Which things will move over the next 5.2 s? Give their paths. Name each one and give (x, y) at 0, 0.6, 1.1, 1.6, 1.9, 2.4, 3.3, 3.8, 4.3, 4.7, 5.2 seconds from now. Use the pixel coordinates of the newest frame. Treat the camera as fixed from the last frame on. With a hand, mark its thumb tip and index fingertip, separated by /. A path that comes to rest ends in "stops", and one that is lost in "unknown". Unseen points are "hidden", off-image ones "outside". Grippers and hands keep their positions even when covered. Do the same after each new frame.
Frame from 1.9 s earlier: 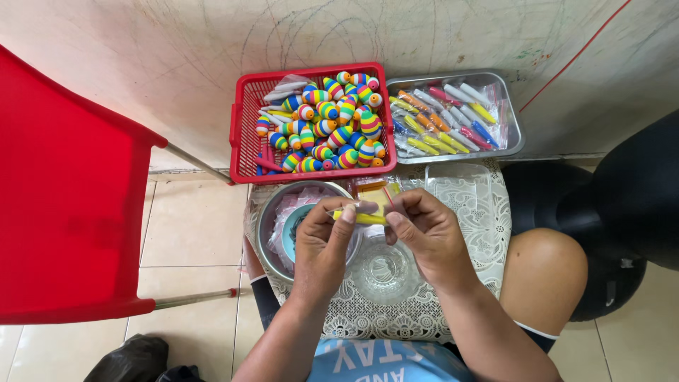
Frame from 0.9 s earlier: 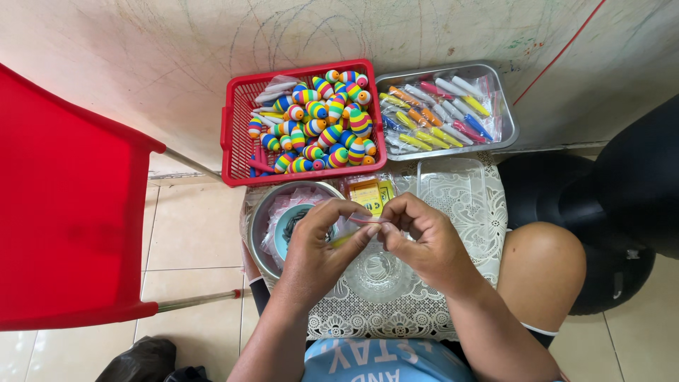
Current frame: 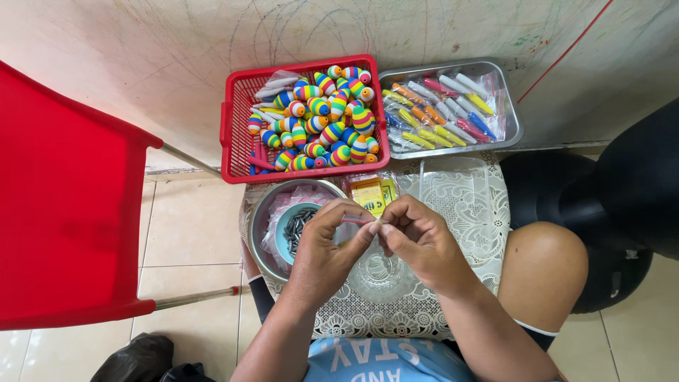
yellow foam float in a clear zip bag: (351, 237) (359, 239) (355, 249) (359, 236) (371, 218) (411, 192) (472, 75) (468, 74) (470, 79) (472, 84) (474, 90)
left hand: (378, 224)/(373, 223) (363, 228)/(356, 231) (353, 228)/(350, 231) (374, 234)/(362, 200) (375, 219)/(372, 205) (385, 234)/(369, 200) (324, 255)/(314, 220) (326, 264)/(317, 227) (326, 266)/(318, 232) (312, 263)/(304, 229) (311, 266)/(304, 233)
right hand: (382, 229)/(380, 230) (375, 241)/(368, 228) (376, 239)/(377, 251) (378, 235)/(373, 239) (386, 219)/(383, 219) (422, 194)/(412, 190) (485, 88)/(482, 86) (474, 92)/(473, 87) (472, 93)/(466, 81) (469, 84)/(472, 80) (392, 121)/(388, 99)

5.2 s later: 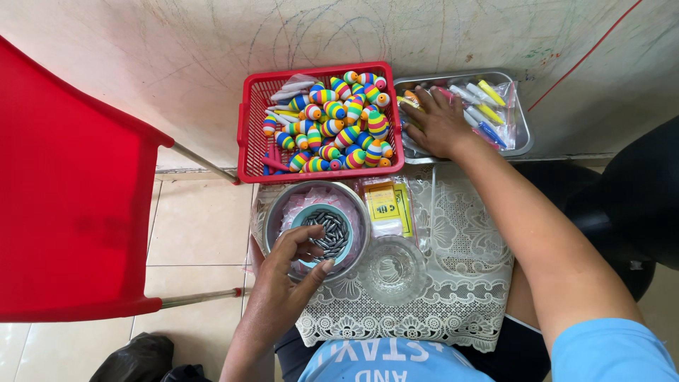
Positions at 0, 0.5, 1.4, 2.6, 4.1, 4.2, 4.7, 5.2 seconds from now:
pink foam float: (276, 163) (276, 163) hidden (291, 196) (326, 244) stops
left hand: (330, 263)/(322, 231) (293, 245)/(278, 217) (273, 168)/(276, 150) (291, 201)/(286, 198) (453, 327)/(429, 316) (443, 320)/(424, 311) (373, 274)/(357, 277) (285, 241)/(279, 233)
right hand: (405, 126)/(401, 105) (426, 113)/(429, 82) (510, 206)/(509, 189) (450, 211)/(441, 196) (412, 367)/(407, 348) (414, 369)/(417, 352) (403, 280)/(382, 248) (376, 234)/(369, 215)

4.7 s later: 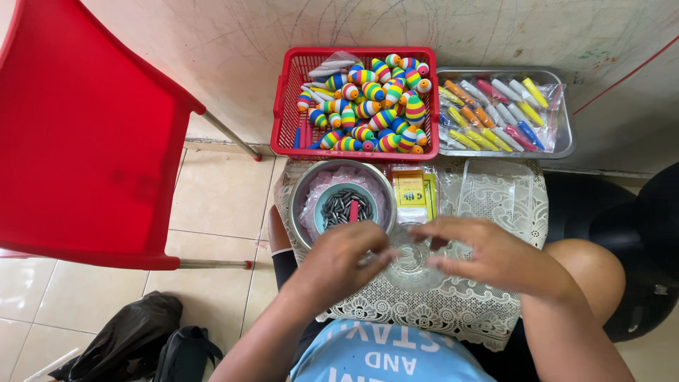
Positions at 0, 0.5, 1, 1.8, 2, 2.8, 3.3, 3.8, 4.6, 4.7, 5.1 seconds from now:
small clear zip bag: hidden hidden hidden (295, 181) (299, 179) (366, 189) (377, 194) (405, 217) (402, 205) (398, 205) (403, 208)
left hand: (397, 256)/(380, 257) (308, 217)/(302, 208) (311, 212)/(303, 214) (303, 185)/(297, 190) (286, 177)/(289, 182) (349, 184)/(336, 164) (359, 186)/(354, 173) (417, 236)/(415, 194) (384, 213)/(380, 187) (382, 209)/(389, 211) (388, 215)/(393, 211)
right hand: (427, 266)/(408, 232) (404, 218)/(398, 198) (413, 219)/(406, 202) (418, 216)/(410, 201) (415, 214)/(408, 199) (389, 184)/(387, 179) (400, 183)/(403, 198) (389, 234)/(427, 230) (433, 211)/(423, 208) (424, 214)/(419, 209) (429, 214)/(420, 216)

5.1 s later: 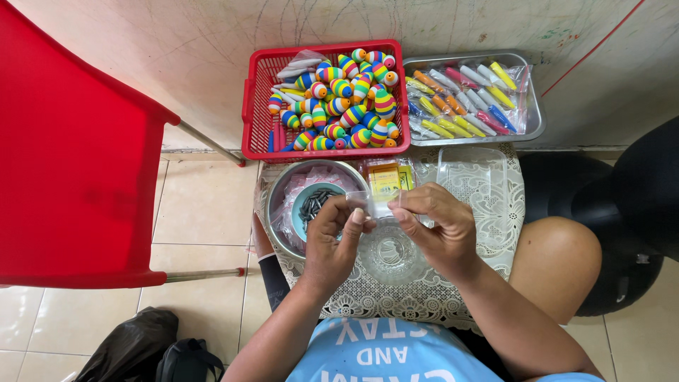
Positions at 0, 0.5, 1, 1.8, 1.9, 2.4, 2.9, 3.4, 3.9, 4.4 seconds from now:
pink foam float: (329, 219) (329, 219) (329, 219) (329, 219) (329, 219) (335, 214) (343, 207) (350, 201) stops
small clear zip bag: (375, 204) (387, 213) (376, 207) (335, 228) (301, 221) (275, 223) (278, 225) (313, 216) (345, 204) (350, 196)
left hand: (361, 211)/(366, 207) (370, 215)/(375, 216) (363, 225)/(330, 192) (356, 230)/(341, 214) (323, 218)/(305, 203) (301, 215)/(278, 186) (298, 218)/(287, 183) (343, 212)/(312, 174) (364, 210)/(350, 176) (350, 223)/(328, 176)
right hand: (399, 207)/(390, 210) (419, 215)/(404, 218) (396, 216)/(387, 213) (356, 228)/(344, 220) (370, 206)/(361, 195) (332, 231)/(330, 231) (327, 235)/(325, 235) (362, 207)/(355, 194) (360, 206)/(355, 198) (376, 204)/(374, 202)

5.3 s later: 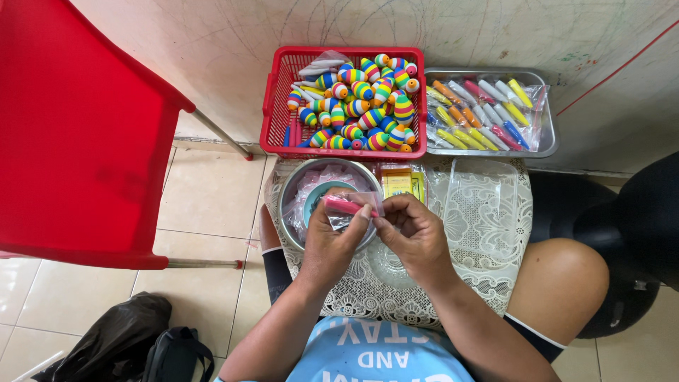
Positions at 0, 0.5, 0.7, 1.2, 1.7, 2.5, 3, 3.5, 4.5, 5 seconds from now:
pink foam float: (350, 207) (354, 198) (355, 199) (351, 208) (358, 202) (359, 201) (363, 205) (362, 203) (362, 211) (363, 220)
small clear zip bag: (355, 206) (356, 201) (356, 202) (354, 211) (359, 204) (361, 204) (363, 208) (363, 207) (367, 212) (368, 216)
left hand: (366, 205)/(362, 200) (382, 212)/(375, 199) (381, 214)/(375, 202) (376, 211)/(373, 204) (378, 212)/(375, 206) (382, 212)/(377, 204) (385, 218)/(381, 211) (381, 212)/(379, 209) (387, 218)/(384, 210) (388, 216)/(384, 216)
right hand: (372, 224)/(376, 213) (383, 218)/(380, 222) (385, 219)/(380, 223) (381, 220)/(378, 218) (379, 220)/(378, 219) (384, 216)/(381, 216) (386, 219)/(383, 215) stops

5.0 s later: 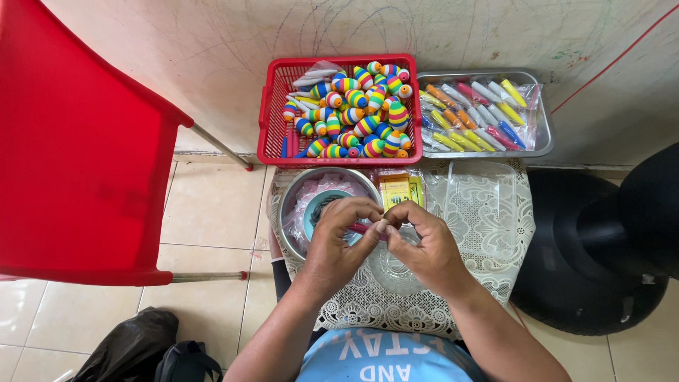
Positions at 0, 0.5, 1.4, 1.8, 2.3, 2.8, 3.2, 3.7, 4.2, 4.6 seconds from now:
pink foam float: (361, 228) (358, 232) (361, 216) (352, 220) (350, 219) (347, 215) (351, 214) (355, 232) (356, 237) (375, 231)
small clear zip bag: (366, 224) (362, 227) (361, 213) (356, 220) (355, 218) (352, 216) (355, 215) (363, 227) (362, 227) (373, 226)
left hand: (385, 224)/(382, 224) (382, 222)/(378, 226) (364, 224)/(356, 215) (372, 221)/(367, 211) (369, 220)/(364, 214) (365, 220)/(353, 209) (372, 219)/(357, 204) (383, 232)/(381, 223) (382, 226)/(378, 224) (381, 222)/(374, 218)
right hand: (387, 230)/(382, 230) (385, 230)/(382, 233) (387, 224)/(384, 225) (381, 227)/(379, 219) (374, 231)/(375, 220) (371, 230)/(369, 226) (377, 231)/(374, 228) (385, 234)/(381, 234) stops

